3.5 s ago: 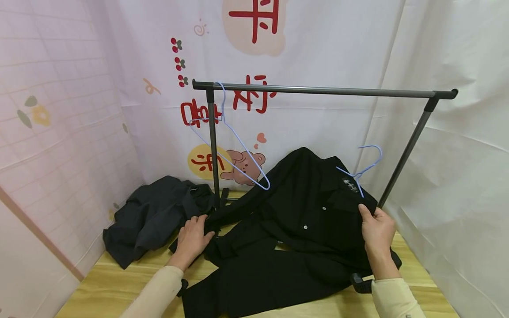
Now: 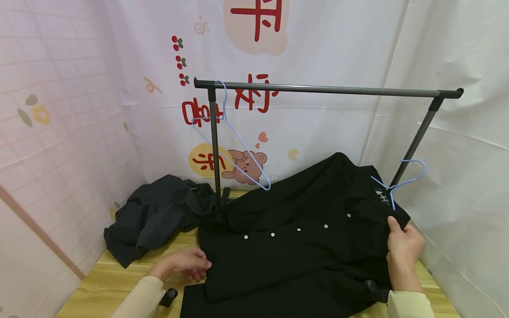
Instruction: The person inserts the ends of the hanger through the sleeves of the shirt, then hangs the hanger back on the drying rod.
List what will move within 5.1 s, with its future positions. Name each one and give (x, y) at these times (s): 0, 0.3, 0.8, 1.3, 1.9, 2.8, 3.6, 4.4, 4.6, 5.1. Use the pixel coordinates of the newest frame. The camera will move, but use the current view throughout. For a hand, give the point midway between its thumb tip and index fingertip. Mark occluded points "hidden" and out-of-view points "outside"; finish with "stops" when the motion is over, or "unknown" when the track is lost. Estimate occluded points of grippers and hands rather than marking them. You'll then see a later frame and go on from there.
black button-up shirt: (302, 237) (302, 238) (304, 237) (301, 236) (304, 237) (304, 238) (318, 238) (318, 239) (319, 239) (330, 233)
light blue wire hanger: (391, 189) (388, 190) (392, 191) (394, 190) (392, 191) (390, 192) (400, 193) (391, 189) (389, 186) (399, 169)
left hand: (208, 267) (220, 230) (220, 204) (206, 193) (218, 201) (222, 234) (230, 222) (215, 181) (218, 172) (219, 175)
right hand: (391, 223) (391, 227) (393, 228) (393, 225) (393, 225) (396, 230) (402, 229) (394, 228) (392, 223) (410, 206)

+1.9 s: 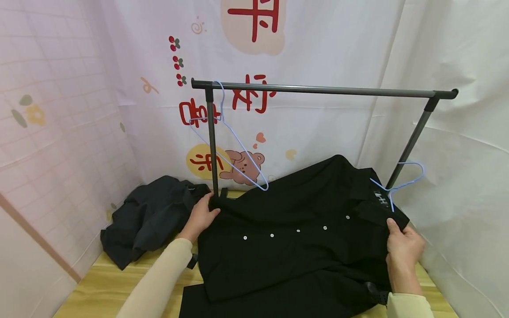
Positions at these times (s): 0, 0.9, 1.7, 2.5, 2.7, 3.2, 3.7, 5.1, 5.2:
black button-up shirt: (301, 238) (302, 238) (316, 239) (316, 239) (317, 239) (328, 233) hidden (385, 224) (385, 224)
light blue wire hanger: (390, 191) (388, 192) (397, 193) (388, 189) (387, 186) (396, 169) hidden (415, 129) (416, 128)
left hand: (216, 201) (220, 235) (228, 223) (213, 182) (216, 173) (217, 175) stops
right hand: (391, 225) (393, 230) (400, 229) (391, 228) (389, 224) (407, 206) unknown

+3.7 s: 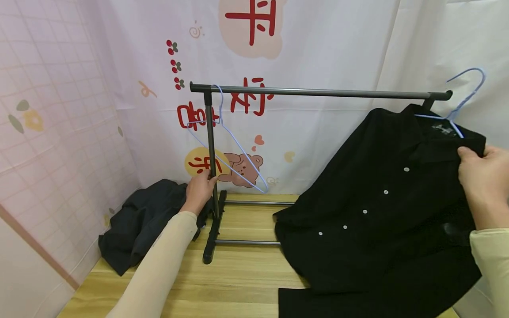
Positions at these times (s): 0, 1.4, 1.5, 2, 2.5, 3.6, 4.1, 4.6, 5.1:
dark gray button-up shirt: (147, 219) (147, 219) (147, 219) (147, 219) (147, 219) (159, 212) (163, 219) (166, 229) (170, 240)
left hand: (215, 177) (216, 179) (216, 180) (215, 185) (206, 192) (162, 213) (159, 224) unknown

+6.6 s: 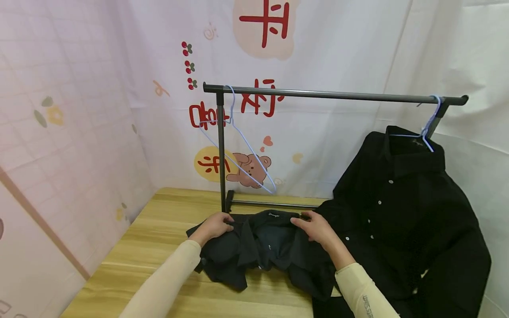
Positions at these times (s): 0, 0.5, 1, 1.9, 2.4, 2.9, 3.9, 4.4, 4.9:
left hand: (236, 226) (245, 222) (252, 239) (247, 218) (230, 241) (240, 223) (247, 227) (244, 224) (244, 224)
right hand: (299, 215) (302, 218) (302, 242) (300, 226) (294, 245) (291, 236) (293, 230) (293, 215) (279, 171)

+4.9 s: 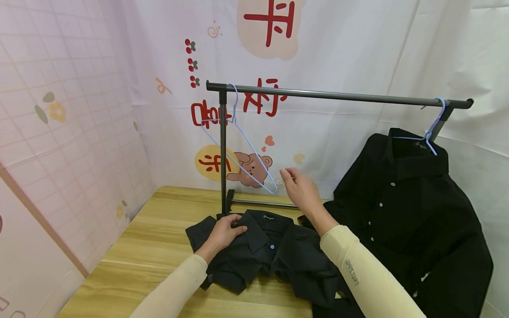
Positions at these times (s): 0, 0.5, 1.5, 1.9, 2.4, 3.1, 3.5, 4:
light blue wire hanger: (238, 141) (239, 141) (248, 127) (272, 139) (296, 172) (324, 205) (311, 223) (292, 220)
right hand: (281, 172) (256, 149) (270, 136) (296, 150) (325, 179) (359, 207) (345, 222) (319, 216)

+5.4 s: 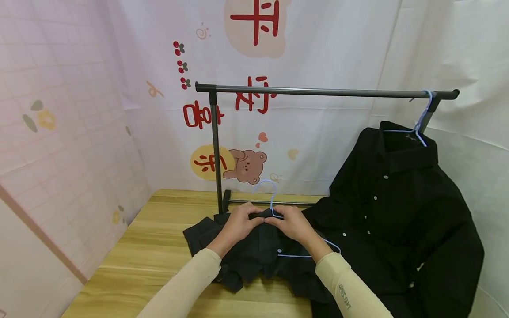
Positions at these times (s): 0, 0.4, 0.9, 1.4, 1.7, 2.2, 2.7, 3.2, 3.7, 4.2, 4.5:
dark gray button-up shirt: (261, 253) (265, 248) (267, 243) (267, 240) (263, 238) (264, 237) (258, 235) (259, 236) (257, 235) (251, 234) (251, 238)
light blue wire hanger: (277, 221) (291, 221) (303, 217) (308, 216) stops
left hand: (266, 218) (248, 223) (222, 229) (214, 240) (198, 213) (188, 240) (162, 211) (165, 236) (142, 229) (130, 218) (138, 230)
right hand: (268, 220) (284, 220) (298, 213) (303, 212) (306, 213) (307, 211) (307, 212) (309, 214) stops

